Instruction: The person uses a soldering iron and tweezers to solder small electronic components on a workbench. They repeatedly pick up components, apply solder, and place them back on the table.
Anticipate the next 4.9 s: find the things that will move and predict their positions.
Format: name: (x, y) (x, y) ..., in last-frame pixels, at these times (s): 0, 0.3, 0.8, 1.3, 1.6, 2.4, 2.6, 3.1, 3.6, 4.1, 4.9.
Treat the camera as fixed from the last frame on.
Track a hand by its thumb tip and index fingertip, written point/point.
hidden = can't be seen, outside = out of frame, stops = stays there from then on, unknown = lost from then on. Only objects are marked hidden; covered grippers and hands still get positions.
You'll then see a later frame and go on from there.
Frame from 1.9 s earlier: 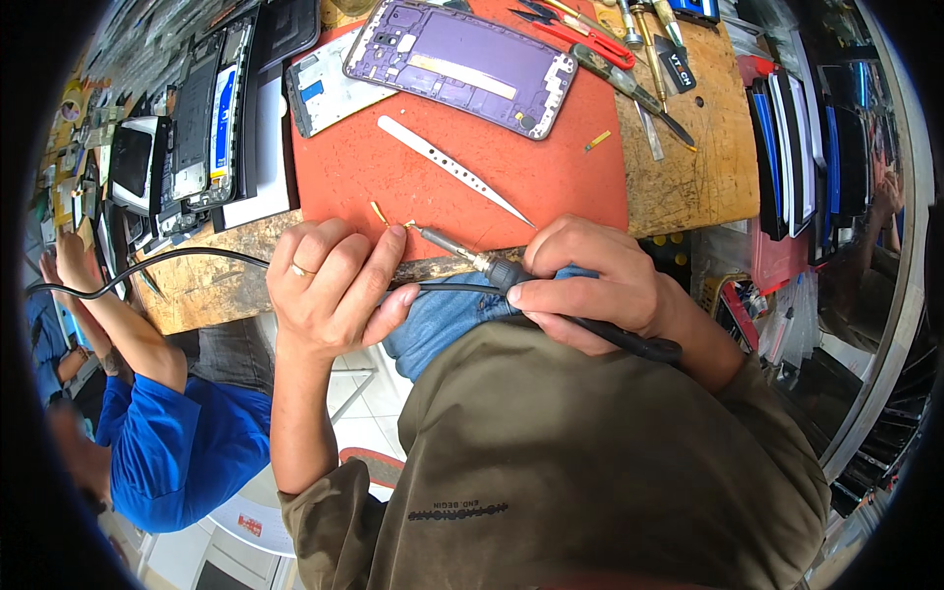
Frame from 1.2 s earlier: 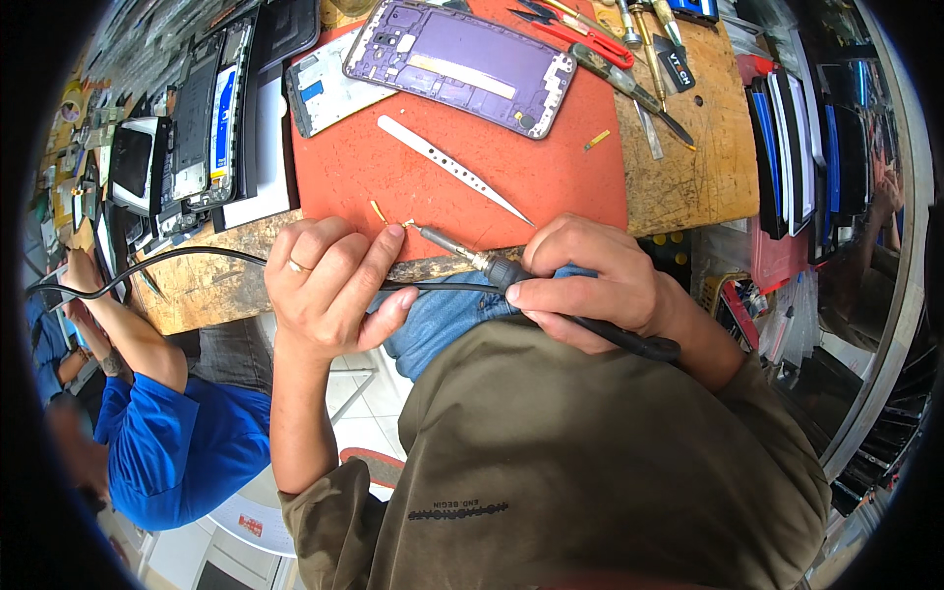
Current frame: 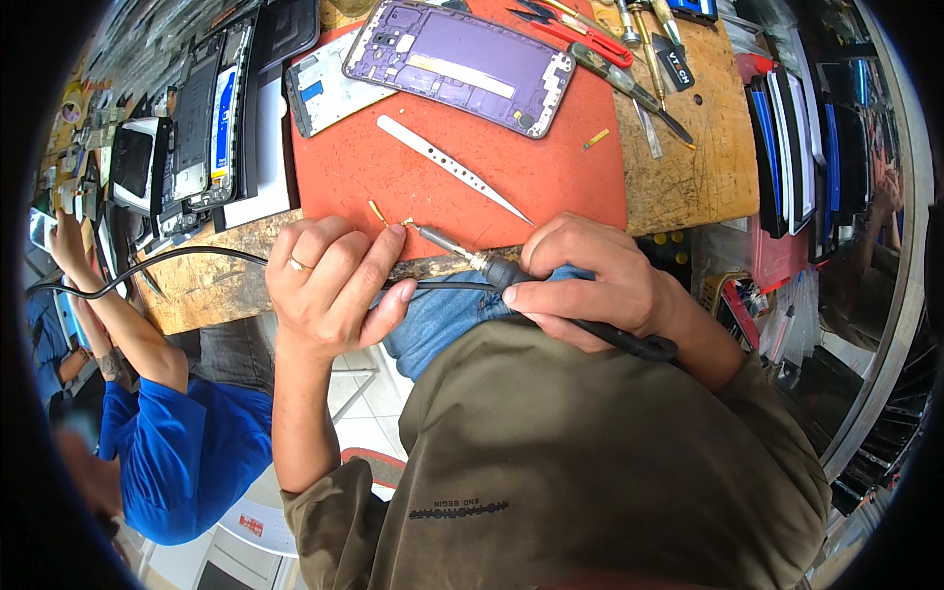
black-handled soldering iron: (507, 276) (513, 270) (525, 260) (520, 258) (518, 251) stops
right hand: (527, 305)/(514, 294) (529, 298)/(519, 279) (540, 286)/(549, 249) (540, 264)/(542, 250) (537, 253)/(540, 246) (542, 235)/(541, 236) (542, 237)/(541, 238) (541, 238)/(540, 238) (532, 240)/(544, 247) stops

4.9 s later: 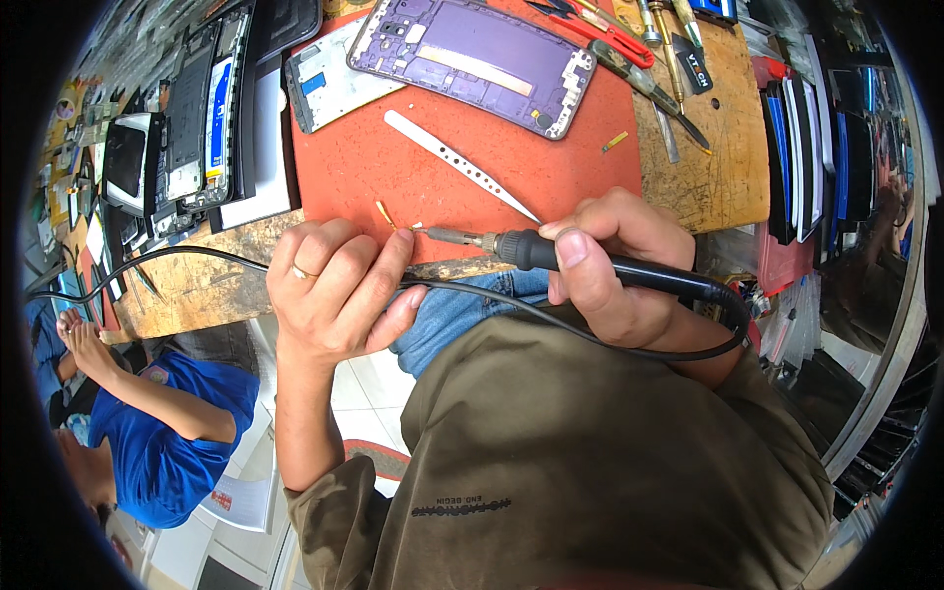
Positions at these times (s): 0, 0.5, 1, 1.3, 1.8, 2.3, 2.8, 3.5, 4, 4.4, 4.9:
black-handled soldering iron: (529, 249) (529, 248) (527, 250) (528, 250) (530, 249) (530, 249) (529, 248) (530, 249) (530, 250) (548, 242) (575, 234)
right hand: (547, 242)/(558, 249) (545, 239)/(557, 249) (545, 239)/(558, 250) (546, 239)/(560, 251) (551, 236)/(559, 249) (547, 240)/(560, 251) (546, 237)/(560, 250) (549, 237)/(562, 250) (548, 239)/(561, 249) (571, 231)/(573, 246) (605, 226)/(595, 235)

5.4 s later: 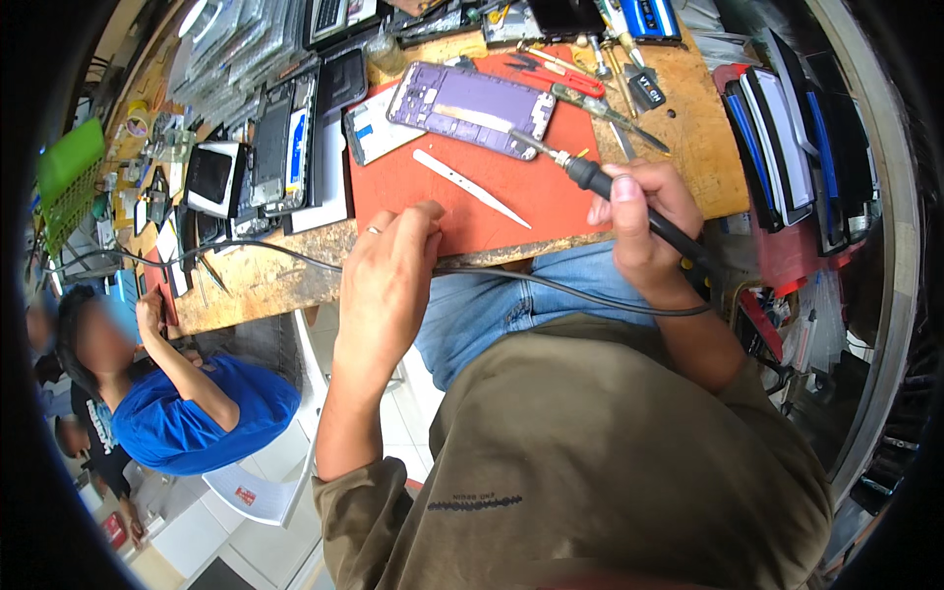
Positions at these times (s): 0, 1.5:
black-handled soldering iron: (593, 177) (488, 240)
left hand: (428, 239)/(434, 215) (405, 261)/(398, 242)
right hand: (611, 184)/(603, 175) (502, 238)/(501, 229)

